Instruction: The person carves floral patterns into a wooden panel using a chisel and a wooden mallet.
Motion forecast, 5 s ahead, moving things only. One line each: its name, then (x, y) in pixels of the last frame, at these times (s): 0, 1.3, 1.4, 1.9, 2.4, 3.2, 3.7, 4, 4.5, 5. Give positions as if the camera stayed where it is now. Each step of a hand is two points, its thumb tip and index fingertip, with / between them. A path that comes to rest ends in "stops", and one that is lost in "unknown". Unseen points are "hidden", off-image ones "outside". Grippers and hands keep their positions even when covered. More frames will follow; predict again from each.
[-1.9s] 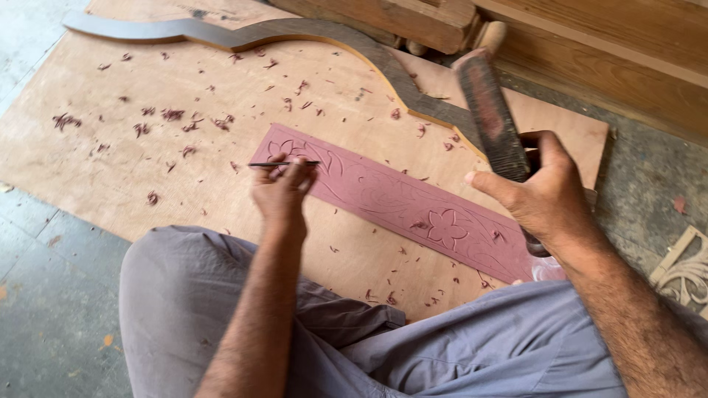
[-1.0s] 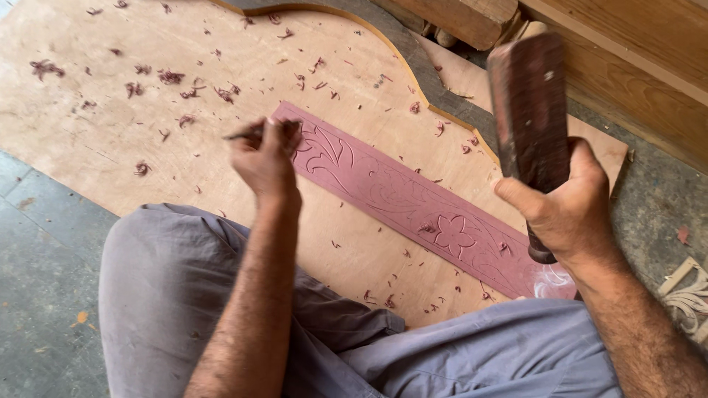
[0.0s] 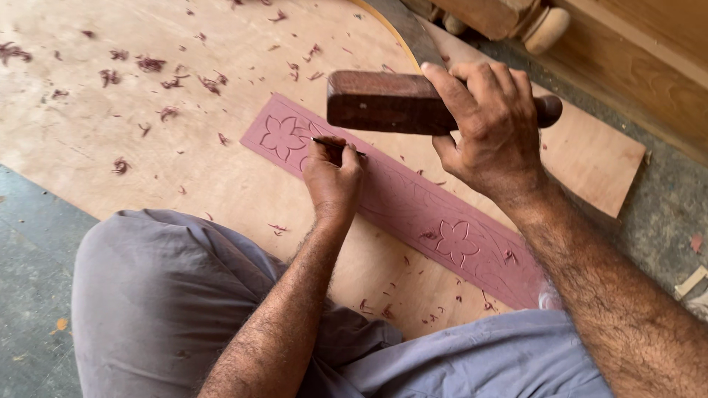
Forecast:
dark wooden mallet: (431, 105) (394, 109) (405, 117) (424, 256) (440, 309) (510, 225) (432, 84) (397, 89) (386, 102) (384, 90)
thin metal chisel: (338, 147) (348, 149) (339, 145) (354, 178) (404, 223) (346, 148) (350, 147) stops
left hand: (349, 145)/(343, 145) (355, 149)/(352, 140) (353, 146)/(348, 138) (370, 185)/(366, 174) (428, 254)/(417, 231) (356, 149)/(352, 148) (358, 145)/(352, 146) (360, 148)/(357, 146) stops
right hand: (438, 129)/(429, 65) (399, 114)/(372, 76) (414, 135)/(396, 85) (442, 292)/(420, 219) (449, 345)/(431, 271) (496, 265)/(510, 187) (437, 103)/(423, 44) (407, 105)/(397, 59) (388, 110)/(370, 70) (397, 115)/(381, 56)

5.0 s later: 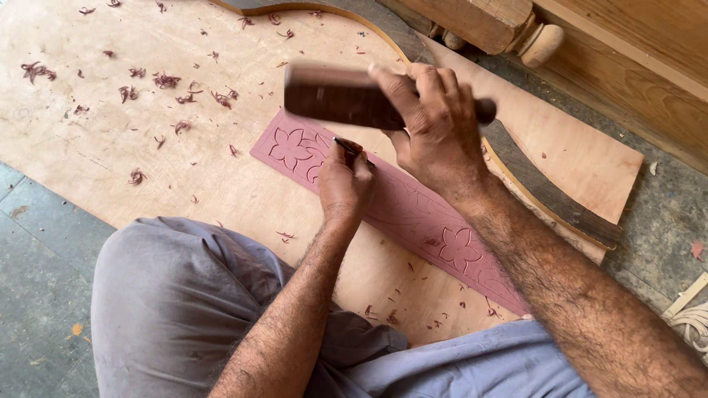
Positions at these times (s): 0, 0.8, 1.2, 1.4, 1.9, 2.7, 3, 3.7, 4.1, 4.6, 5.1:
dark wooden mallet: (379, 102) (415, 104) (403, 92) (410, 89) (429, 84) (445, 109) (443, 104) (448, 113) (448, 122) (455, 134) (456, 143)
thin metal chisel: (353, 151) (358, 150) (363, 145) (367, 146) (373, 146) (377, 146) (378, 148) (384, 152) (386, 152) (388, 155) (390, 156)
left hand: (361, 153)/(357, 150) (368, 155)/(362, 149) (371, 154)/(367, 148) (373, 156)/(370, 149) (378, 157)/(375, 150) (382, 160)/(380, 155) (381, 161)/(380, 156) (385, 165)/(383, 161) (386, 165)/(385, 166) (387, 170)/(386, 168) (381, 174)/(391, 164)
right hand: (392, 124)/(376, 70) (423, 110)/(395, 74) (404, 121)/(417, 58) (406, 126)/(424, 59) (425, 124)/(444, 62) (450, 126)/(441, 79) (452, 136)/(444, 82) (453, 139)/(449, 93) (457, 149)/(447, 98) (463, 166)/(462, 108) (460, 178)/(469, 119)

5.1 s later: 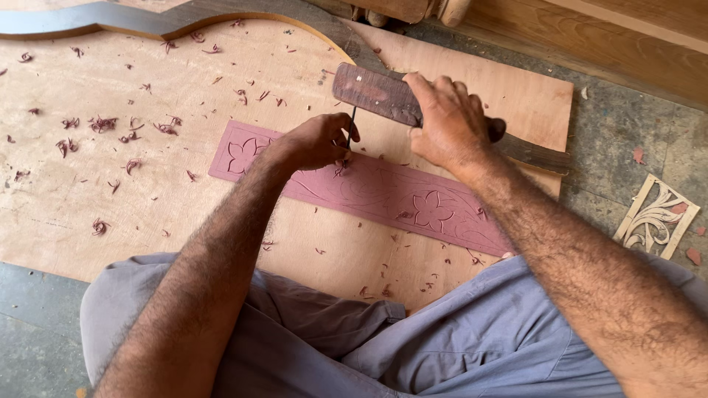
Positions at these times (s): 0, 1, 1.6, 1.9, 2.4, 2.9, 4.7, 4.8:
dark wooden mallet: (407, 104) (413, 89) (414, 122) (418, 113) (418, 141) (408, 160) hidden (489, 81)
thin metal chisel: (350, 134) (351, 137) (354, 141) (356, 145) (357, 151) (351, 147) (308, 134) (284, 117)
left hand: (346, 153)/(353, 141) (347, 152)/(350, 155) (347, 156)/(352, 155) (348, 158)/(352, 161) (345, 160)/(352, 168) (338, 157)/(345, 165) (318, 143)/(322, 128) (285, 132)/(290, 122)
right hand: (420, 136)/(412, 77) (404, 131)/(434, 77) (415, 154)/(428, 99) (401, 154)/(442, 106) (397, 176)/(442, 138) (390, 191)/(434, 151) unknown

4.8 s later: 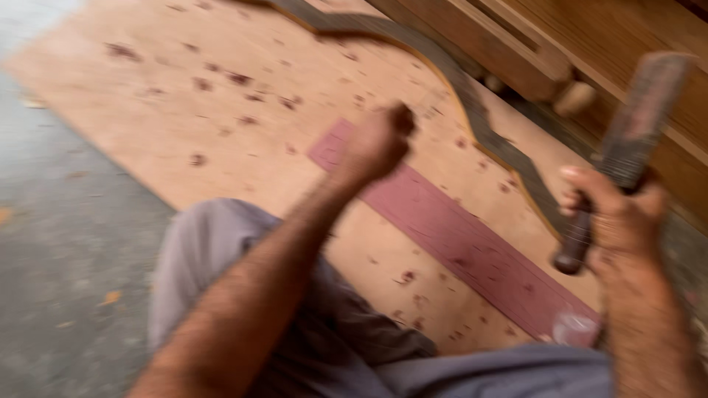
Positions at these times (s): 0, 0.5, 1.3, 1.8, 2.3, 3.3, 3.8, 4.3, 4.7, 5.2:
dark wooden mallet: (622, 160) (574, 152) (534, 142) (522, 141) (522, 140) (516, 144) (514, 156) (508, 173) (520, 179) (506, 201)
thin metal chisel: (405, 124) (439, 168) (428, 156) (440, 152) (443, 156) (442, 158) (446, 163) (444, 165) (445, 173) (444, 179)
left hand: (401, 136)/(408, 129) (432, 173)/(432, 177) (430, 166)/(430, 155) (439, 164)/(444, 157) (438, 165)/(446, 159) (436, 165)/(444, 164) (438, 167)/(445, 170) (440, 174)/(445, 175) (439, 178)/(443, 181) (436, 178)/(440, 187)
right hand: (570, 167)/(587, 170) (536, 159)/(565, 145) (521, 165)/(546, 117) (517, 164)/(539, 103) (510, 164)/(536, 104) (506, 165)/(536, 104) (501, 180)/(539, 126) (491, 192)/(538, 147) (487, 203)/(543, 171) (473, 220)/(533, 200)

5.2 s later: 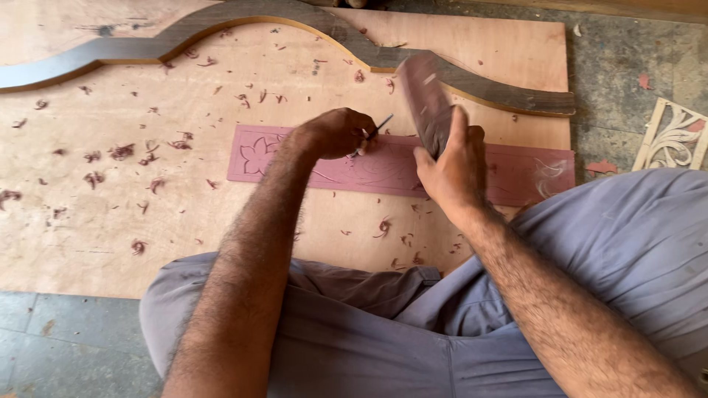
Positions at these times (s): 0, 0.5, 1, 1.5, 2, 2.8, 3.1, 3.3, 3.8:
dark wooden mallet: (435, 122) (436, 131) (427, 7) (394, 50) (394, 69) (392, 76) (403, 69) (400, 78) (375, 99)
thin metal chisel: (372, 135) (366, 125) (329, 130) (342, 133) (343, 126) (339, 135) (308, 147) (332, 166) (332, 163)
left hand: (364, 139)/(373, 144) (355, 135)/(367, 139) (338, 142)/(336, 133) (348, 143)/(347, 135) (349, 138)/(347, 131) (349, 138)/(345, 134) (323, 145)/(313, 143) (337, 156)/(331, 159) (336, 153)/(332, 158)
right hand: (418, 155)/(457, 106) (421, 163)/(456, 113) (424, 47)/outside (400, 83)/(399, 18) (396, 94)/(376, 34) (397, 92)/(369, 49) (413, 100)/(390, 36) (409, 108)/(381, 44) (376, 115)/(346, 78)

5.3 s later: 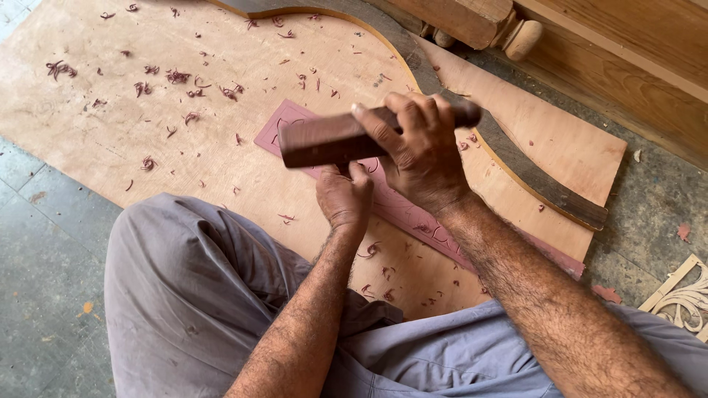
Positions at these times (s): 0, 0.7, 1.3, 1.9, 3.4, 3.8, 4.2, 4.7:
dark wooden mallet: (372, 133) (375, 115) (373, 105) (372, 108) (424, 112) (539, 114) (490, 221) (418, 253)
thin metal chisel: (348, 169) (349, 162) (348, 162) (349, 156) (367, 157) (311, 121) (363, 170) (355, 194)
left hand: (355, 162)/(353, 159) (359, 161)/(352, 161) (357, 162)/(351, 162) (359, 161)/(354, 160) (374, 168)/(368, 165) (322, 130)/(325, 132) (369, 184)/(367, 179) (355, 195)/(375, 185)
right hand: (373, 138)/(357, 110) (382, 119)/(354, 92) (373, 109)/(347, 88) (378, 110)/(357, 84) (434, 125)/(416, 85) (510, 155)/(556, 95) (450, 257)/(488, 217) (409, 285)/(426, 238)

